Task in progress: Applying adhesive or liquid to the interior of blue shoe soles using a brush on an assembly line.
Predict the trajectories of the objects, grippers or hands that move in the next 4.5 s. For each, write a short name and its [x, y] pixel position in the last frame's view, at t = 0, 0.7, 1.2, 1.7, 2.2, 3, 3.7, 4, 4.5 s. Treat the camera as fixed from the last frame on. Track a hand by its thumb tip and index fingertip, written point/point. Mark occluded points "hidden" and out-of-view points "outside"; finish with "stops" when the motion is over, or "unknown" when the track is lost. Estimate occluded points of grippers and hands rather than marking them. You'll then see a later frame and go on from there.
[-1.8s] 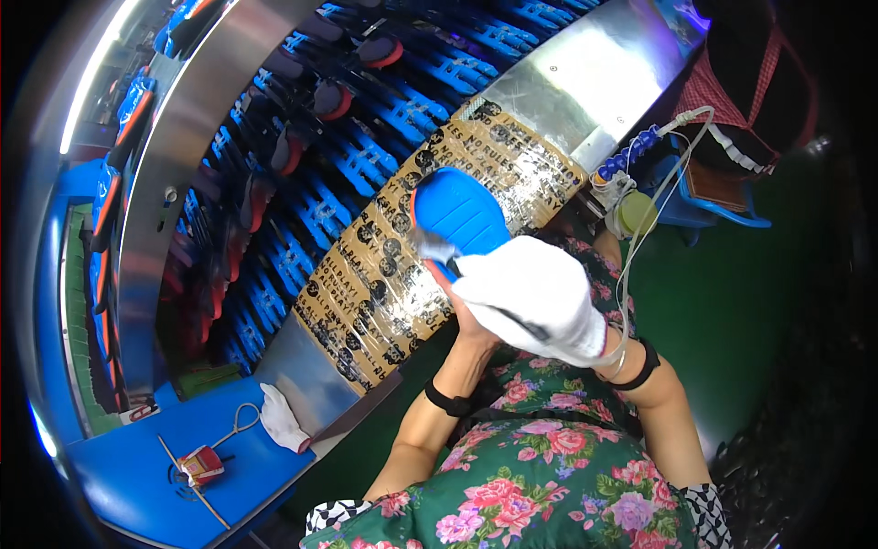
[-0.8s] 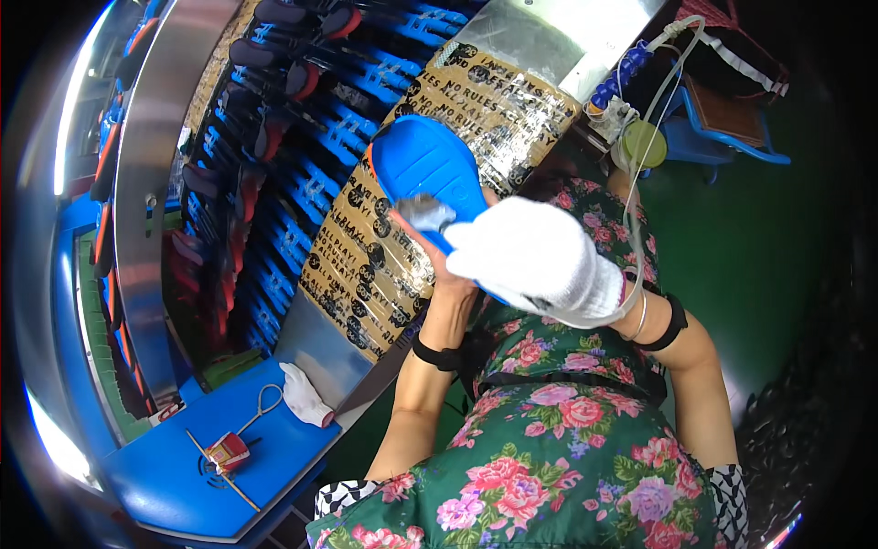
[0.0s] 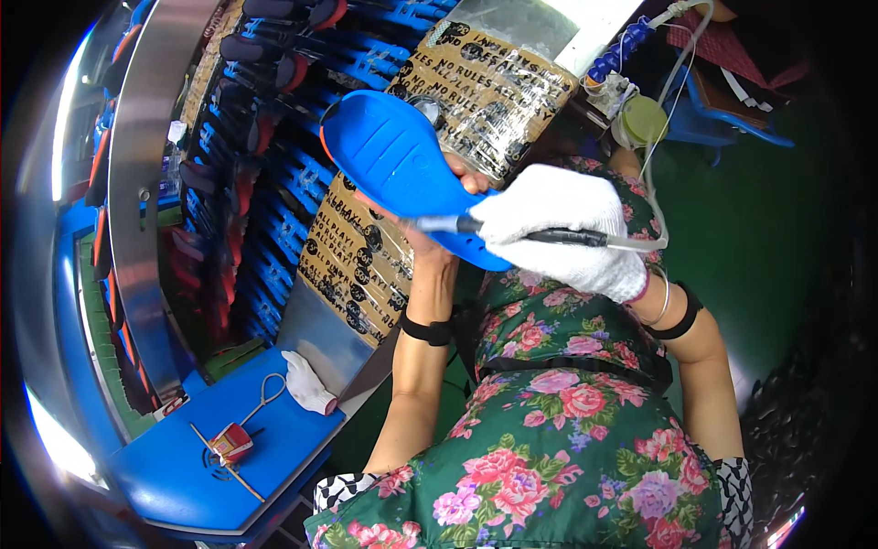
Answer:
blue shoe sole with orange rim: [412, 181] [395, 176] [406, 169] [458, 168] [443, 137] [483, 192] [483, 187] [478, 181] [461, 158]
glue brush with feed tube: [491, 229] [507, 245] [516, 256] [512, 281] [547, 206] [532, 166] [496, 224] [511, 207] [526, 224]
left hand: [348, 203]/[444, 164] [330, 203]/[411, 157] [334, 184]/[424, 132] [366, 143]/[484, 132] [395, 126]/[470, 110] [438, 222]/[515, 172] [442, 210]/[503, 173] [455, 203]/[517, 160] [413, 189]/[496, 130]
right hand: [500, 252]/[490, 235] [506, 260]/[503, 246] [517, 283]/[507, 271] [523, 306]/[505, 296] [556, 210]/[540, 193] [543, 181]/[532, 154] [515, 243]/[492, 223] [520, 239]/[500, 218] [532, 241]/[527, 223]

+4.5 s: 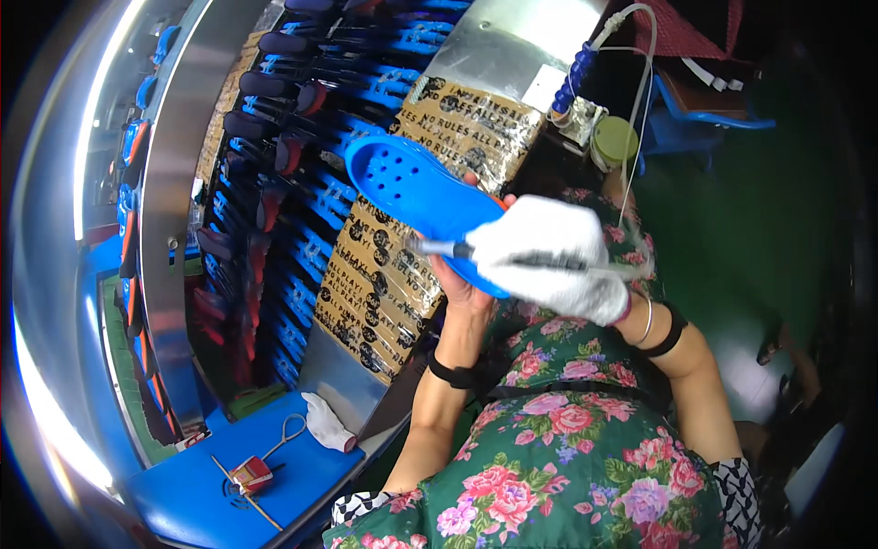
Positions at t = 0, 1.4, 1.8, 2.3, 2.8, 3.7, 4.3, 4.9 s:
blue shoe sole with orange rim: [436, 206] [421, 192] [438, 191] [464, 191] [453, 183] [469, 203] [414, 204] [123, 127]
glue brush with feed tube: [487, 253] [497, 278] [498, 274] [498, 288] [489, 307] [513, 162] [535, 225] [532, 209]
left hand: [399, 238]/[464, 176] [373, 220]/[452, 173] [384, 221]/[462, 173] [402, 220]/[484, 181] [397, 214]/[481, 172] [420, 221]/[494, 191] [363, 239]/[431, 186] [105, 176]/[119, 116]
right hand: [496, 268]/[486, 252] [503, 296]/[494, 279] [506, 286]/[501, 275] [516, 309]/[504, 301] [501, 322]/[493, 315] [515, 172]/[502, 154] [552, 240]/[545, 229] [534, 217]/[526, 199]

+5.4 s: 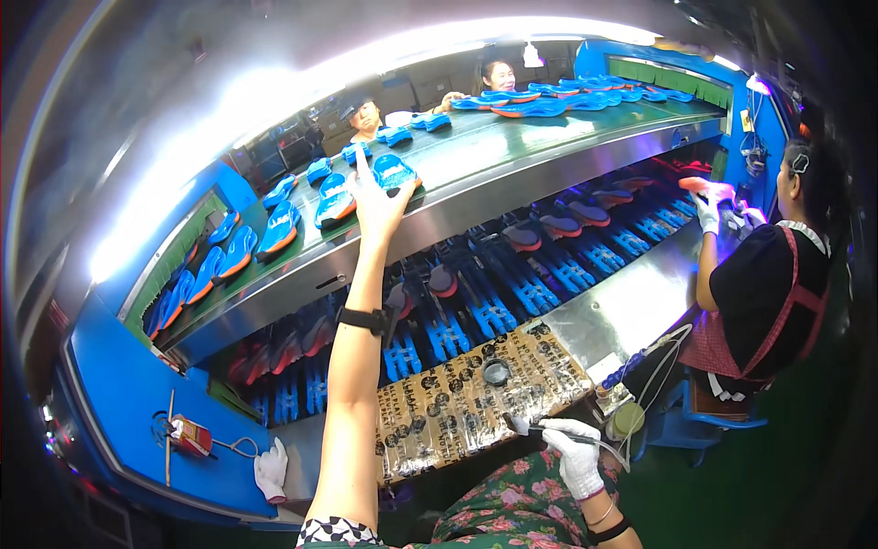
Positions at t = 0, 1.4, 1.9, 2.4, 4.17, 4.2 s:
glue brush with feed tube: [551, 431] [550, 414] [547, 396] [543, 389] [545, 372] [545, 373]
left hand: [407, 183]/[355, 147] [477, 179]/[475, 153] [461, 182]/[480, 172] [467, 185]/[481, 176] [493, 172]/[489, 158] [493, 171]/[489, 157]
right hand: [547, 435]/[549, 424] [550, 415]/[548, 406] [551, 397]/[549, 389] [546, 389]/[545, 382] [544, 370]/[542, 364] [545, 369]/[542, 364]

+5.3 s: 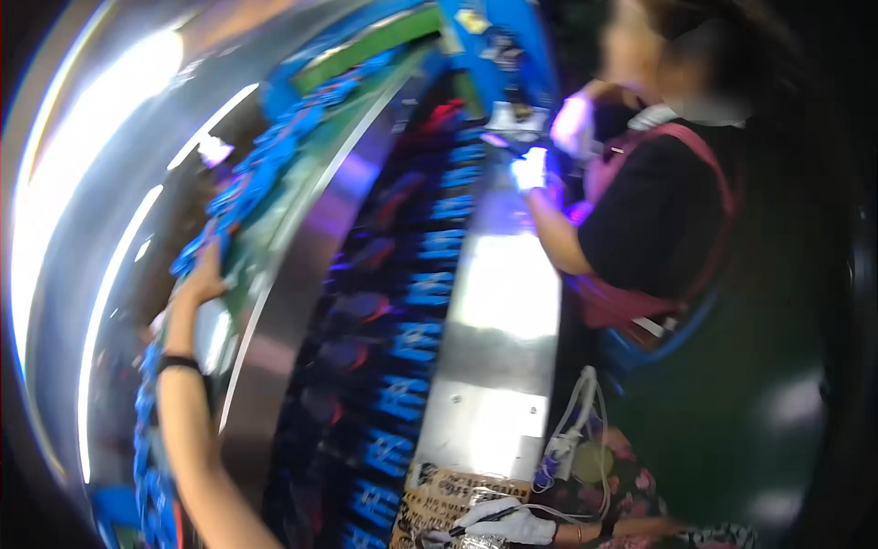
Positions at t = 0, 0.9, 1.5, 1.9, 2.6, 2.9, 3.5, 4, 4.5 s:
glue brush with feed tube: [469, 526] [467, 507] [471, 494] [459, 502] [460, 501] [465, 498] [484, 480] outside outside
blue shoe sole with orange rim: [217, 244] [199, 290] [209, 379] [197, 388] [181, 397] [165, 435] outside outside outside
left hand: [217, 285]/[211, 225] [207, 311]/[191, 299] [202, 415]/[187, 404] [207, 419]/[186, 411] [192, 415]/[180, 415] [149, 434]/[149, 418] outside outside/[477, 541] outside/[437, 536]
right hand: [474, 530]/[463, 524] [463, 512]/[455, 505] [452, 511]/[444, 503] [451, 510]/[442, 504] [452, 511]/[445, 504] [461, 501]/[454, 494] [469, 481]/[461, 474] outside outside

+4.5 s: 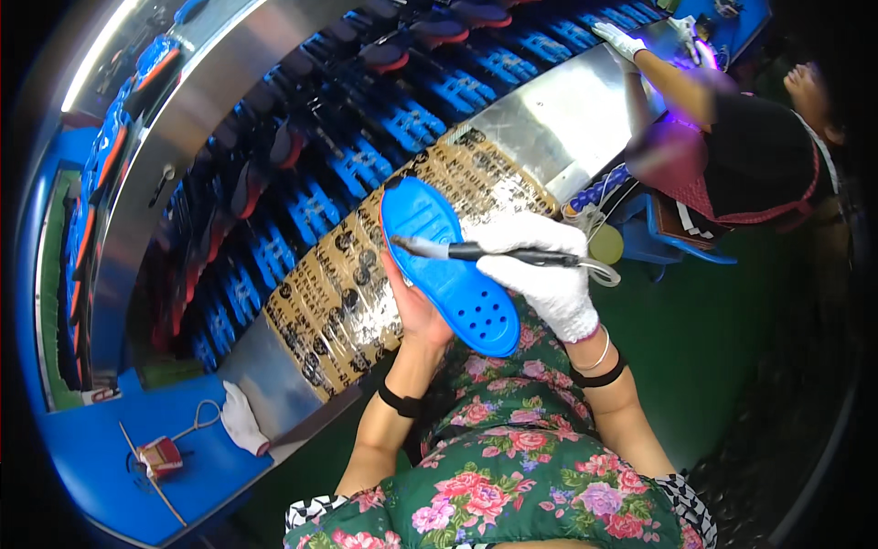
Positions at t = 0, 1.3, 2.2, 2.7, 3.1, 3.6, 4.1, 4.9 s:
glue brush with feed tube: [477, 253] [492, 245] [469, 292] [490, 282] [494, 285] [488, 315] [500, 312] [508, 310]
blue shoe sole with orange rim: [446, 268] [441, 273] [441, 250] [432, 252] [414, 236] [410, 225] [421, 227] [470, 244]
left hand: [376, 258]/[431, 225] [384, 253]/[433, 216] [374, 245]/[465, 230] [369, 234]/[455, 220] [350, 232]/[442, 204] [344, 222]/[428, 191] [349, 197]/[443, 190] [428, 183]/[491, 221]
right hand: [486, 267]/[483, 239] [489, 274]/[483, 249] [482, 313]/[471, 297] [496, 308]/[494, 291] [494, 315]/[492, 299] [493, 324]/[494, 312] [500, 329]/[498, 317] [512, 324]/[506, 313]

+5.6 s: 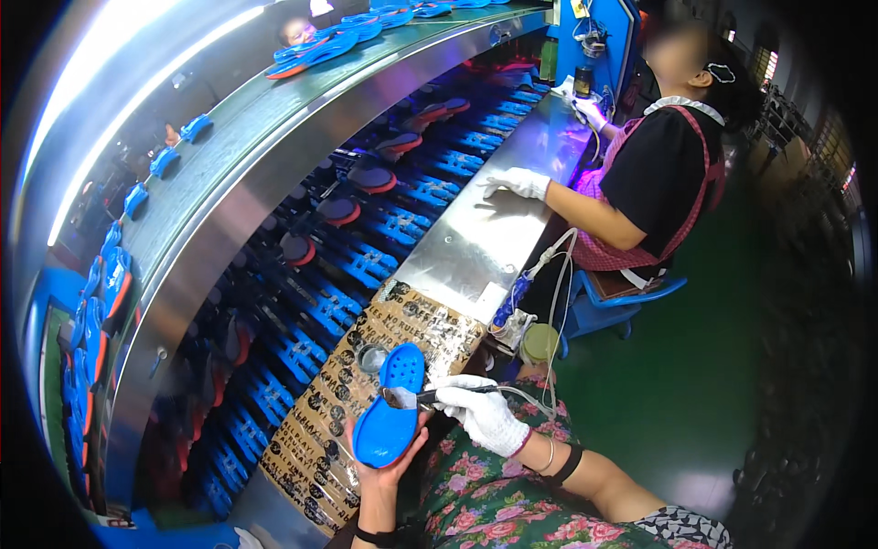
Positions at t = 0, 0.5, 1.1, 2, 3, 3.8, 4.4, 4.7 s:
glue brush with feed tube: [439, 397] [428, 398] [413, 434] [427, 412] [436, 430] [434, 435] [438, 472] [435, 471]
blue shoe sole with orange rim: [391, 406] [404, 402] [406, 409] [366, 385] [367, 374] [412, 373] [431, 385] [421, 377]
left hand: [342, 419]/[390, 396] [368, 420]/[424, 386] [388, 432]/[429, 391] [350, 408]/[393, 360] [327, 391]/[393, 351] [358, 377]/[414, 361] [380, 384]/[431, 377] [373, 381]/[428, 373]
right hand: [447, 392]/[438, 384] [437, 410]/[431, 391] [428, 442]/[414, 433] [436, 433]/[430, 420] [442, 448]/[433, 438] [451, 450]/[433, 443] [462, 480]/[437, 478] [453, 475]/[437, 470]

